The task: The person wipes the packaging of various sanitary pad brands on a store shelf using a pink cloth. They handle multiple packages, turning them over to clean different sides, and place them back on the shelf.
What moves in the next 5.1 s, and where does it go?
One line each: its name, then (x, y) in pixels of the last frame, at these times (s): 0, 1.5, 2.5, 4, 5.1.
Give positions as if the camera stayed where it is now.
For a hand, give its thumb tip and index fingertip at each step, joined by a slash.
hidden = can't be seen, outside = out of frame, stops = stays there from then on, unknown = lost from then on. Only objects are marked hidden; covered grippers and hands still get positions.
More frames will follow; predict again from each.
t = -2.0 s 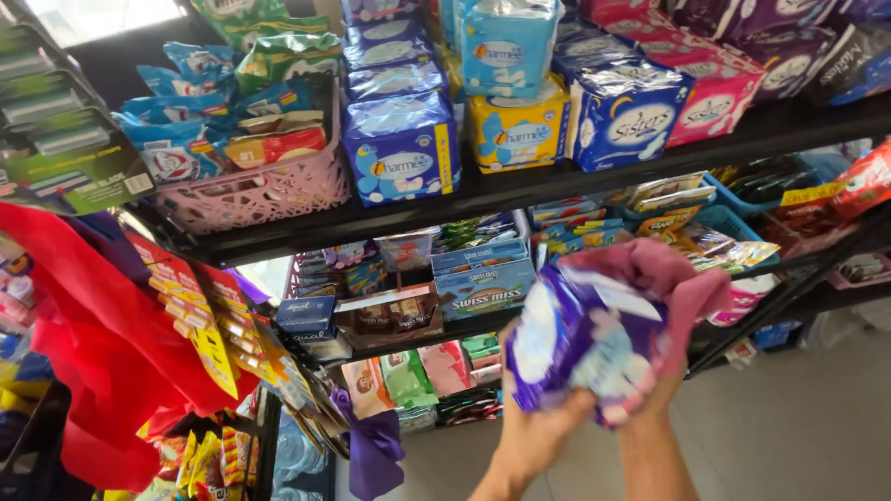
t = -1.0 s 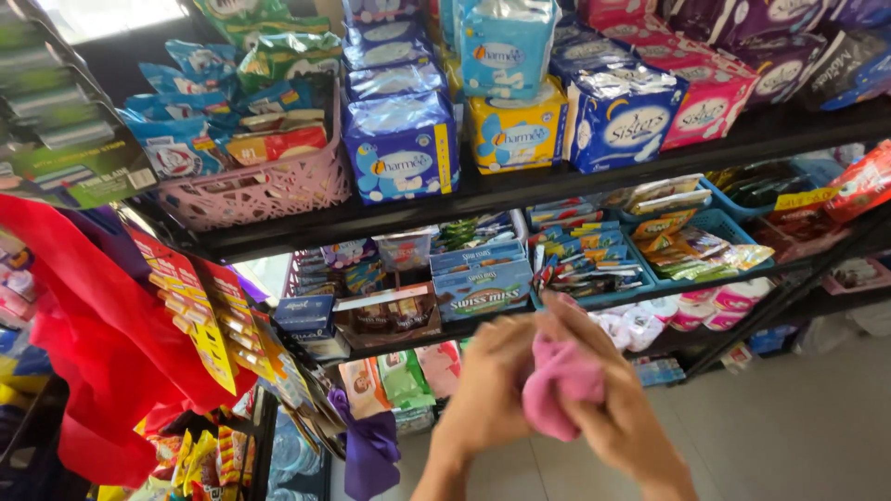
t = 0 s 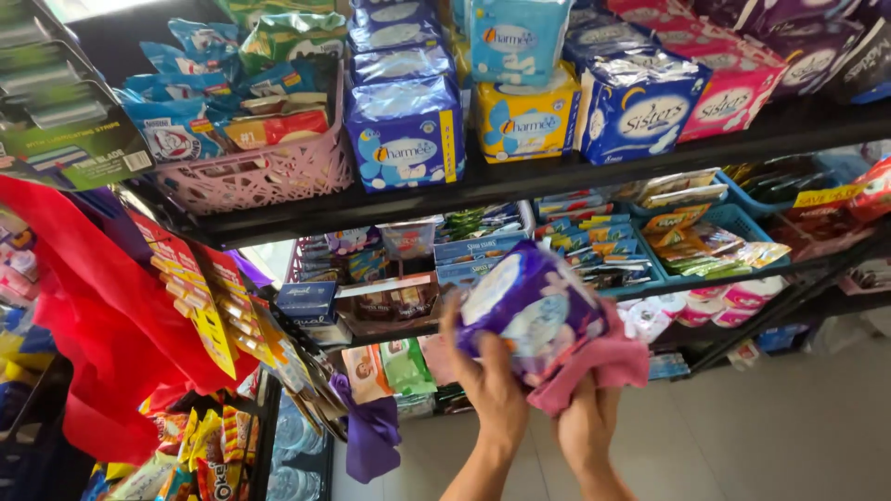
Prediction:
pink cloth: (599, 365) (657, 352) (663, 324) (618, 401) (535, 426)
purple Charmee pad pack: (529, 313) (600, 309) (574, 338) (547, 347) (539, 341)
left hand: (492, 333)/(462, 298) (603, 364)/(527, 274) (565, 365)/(532, 314) (505, 370)/(517, 346) (475, 381)/(481, 346)
right hand: (600, 343)/(602, 294) (640, 349)/(643, 324) (623, 386)/(614, 349) (608, 379)/(608, 344) (621, 359)/(612, 278)

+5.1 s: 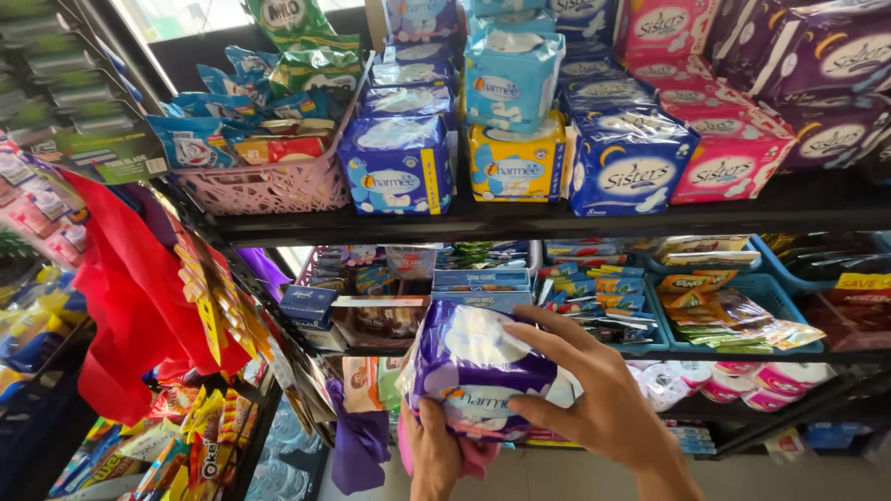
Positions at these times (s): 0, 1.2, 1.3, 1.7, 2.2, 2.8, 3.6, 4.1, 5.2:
pink cloth: (466, 452) (263, 134) (278, 115) (301, 68) (334, 54) (344, 76) outside (506, 463) (453, 345)
purple Charmee pad pack: (480, 369) (379, 16) (390, 13) outside (427, 4) (431, 3) (391, 37) stops
left hand: (416, 394)/(439, 366) (365, 23)/(324, 11) (377, 14)/outside outside (411, 25)/outside outside (482, 387)/(493, 385) (353, 272)/(323, 261) (353, 203)/(334, 196)
right hand: (521, 393)/(527, 315) (380, 19)/outside (392, 4)/outside outside outside (453, 14)/(455, 13) (529, 413)/(530, 384) (539, 412)/(525, 400) (467, 324)/(465, 318)

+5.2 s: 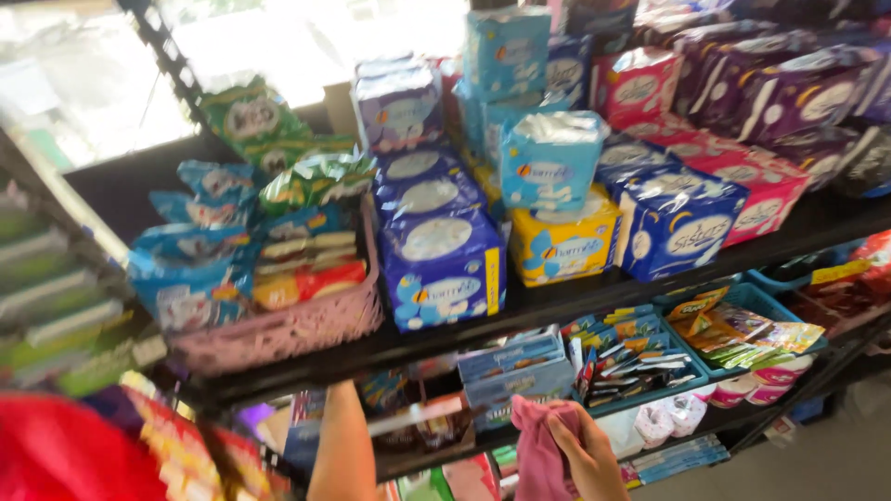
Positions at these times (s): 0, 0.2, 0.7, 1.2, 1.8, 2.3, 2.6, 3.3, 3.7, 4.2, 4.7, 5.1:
pink cloth: (543, 448) (507, 463) (448, 413) (536, 446) (542, 427) (534, 479) (469, 484) (456, 440) (469, 477) outside outside outside
purple Charmee pad pack: (390, 403) (387, 399) (380, 435) outside (504, 429) (439, 494) (421, 486) (429, 430) (436, 443) (695, 487) outside outside
left hand: (352, 309)/(327, 305) (354, 370)/(321, 372) (394, 409)/(335, 430) (434, 481)/(435, 457) (466, 411)/(428, 419) (445, 399)/(449, 374) (416, 419)/(415, 406) (423, 466)/(383, 454) (420, 442)/(398, 433) outside/(572, 483) outside outside
right hand: (552, 419)/(542, 412) (503, 422)/(499, 407) (423, 428)/(425, 398) (551, 423)/(541, 404) (544, 411)/(532, 402) (516, 395)/(513, 387) (466, 451)/(451, 411) (472, 416)/(467, 396) (470, 443)/(469, 410) (672, 476)/(653, 428) (873, 499)/(830, 472) outside

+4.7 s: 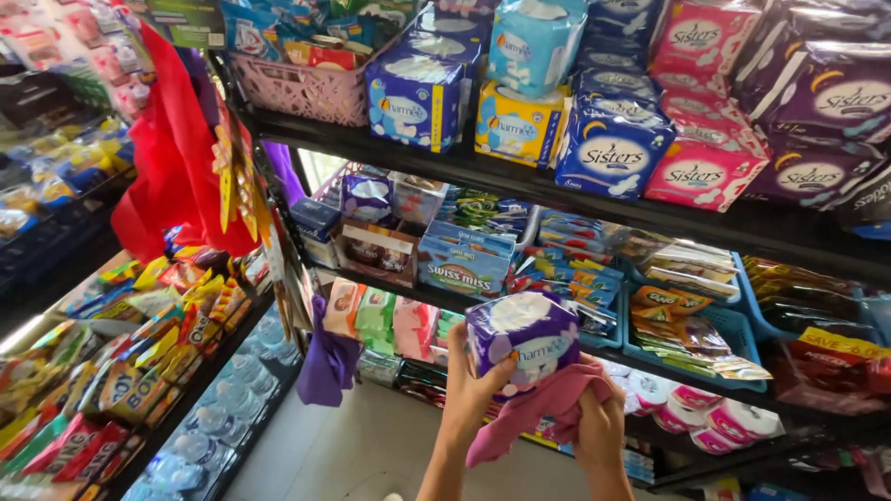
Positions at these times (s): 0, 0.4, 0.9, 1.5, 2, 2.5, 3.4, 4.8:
pink cloth: (540, 408) (544, 391) (562, 352) (466, 410) (475, 372) (544, 374) (449, 354) (515, 367)
purple Charmee pad pack: (523, 341) (519, 338) (502, 363) (438, 396) (462, 440) (485, 412) (418, 404) (437, 410)
left hand: (513, 363)/(484, 320) (519, 361)/(487, 338) (512, 393)/(467, 342) (472, 431)/(429, 357) (452, 489)/(439, 410) (451, 385)/(448, 351) (378, 399)/(403, 341) (386, 421)/(409, 348)
right hand: (576, 375)/(569, 353) (526, 396)/(544, 365) (542, 349)/(550, 320) (459, 389)/(448, 350) (471, 390)/(448, 363) (530, 472)/(514, 429) (455, 383)/(454, 348) (496, 386)/(500, 345)

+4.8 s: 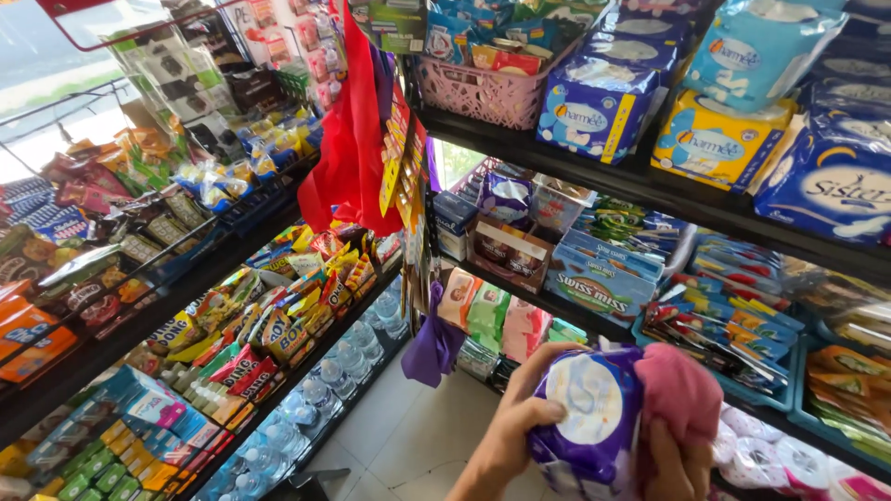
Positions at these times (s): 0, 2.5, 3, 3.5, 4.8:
pink cloth: (678, 394) hidden hidden (652, 416) hidden
purple Charmee pad pack: (588, 415) (585, 355) (574, 357) (589, 388) (638, 395)
left hand: (546, 411)/(569, 346) (558, 376)/(588, 362) (538, 397)/(577, 367) (570, 382)/(538, 321) (599, 406)/(561, 351)

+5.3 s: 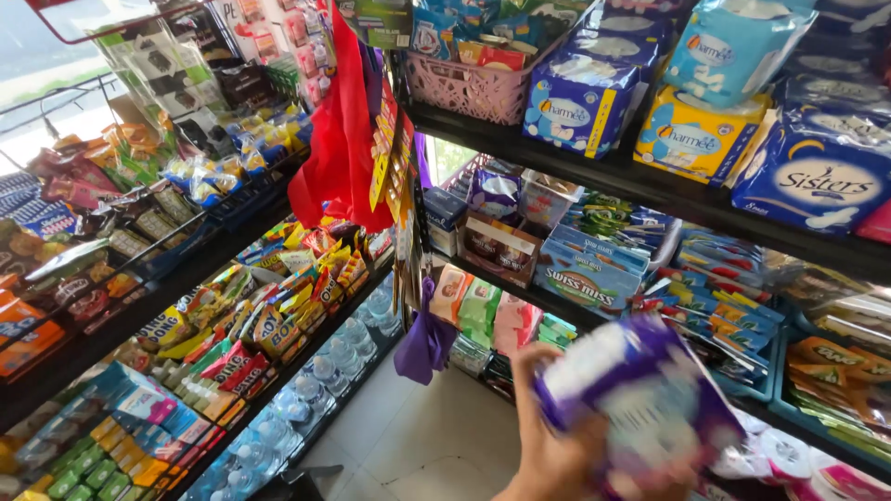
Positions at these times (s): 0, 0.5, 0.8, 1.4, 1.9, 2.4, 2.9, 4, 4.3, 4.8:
pink cloth: hidden hidden (597, 448) (701, 380) (719, 433) (780, 411) (746, 447) (730, 428) (773, 363) (716, 421)
purple Charmee pad pack: (638, 404) (604, 378) (596, 354) (608, 388) (648, 390) (692, 385) (687, 382) (664, 418) (716, 471) (650, 413)
left hand: (617, 440)/(566, 372) (550, 378)/(553, 333) (582, 378)/(560, 335) (583, 390)/(591, 359) (633, 403)/(647, 374) (663, 391)/(698, 372) (644, 404)/(696, 388) (656, 420)/(630, 376) (678, 450)/(650, 382) (610, 410)/(600, 373)

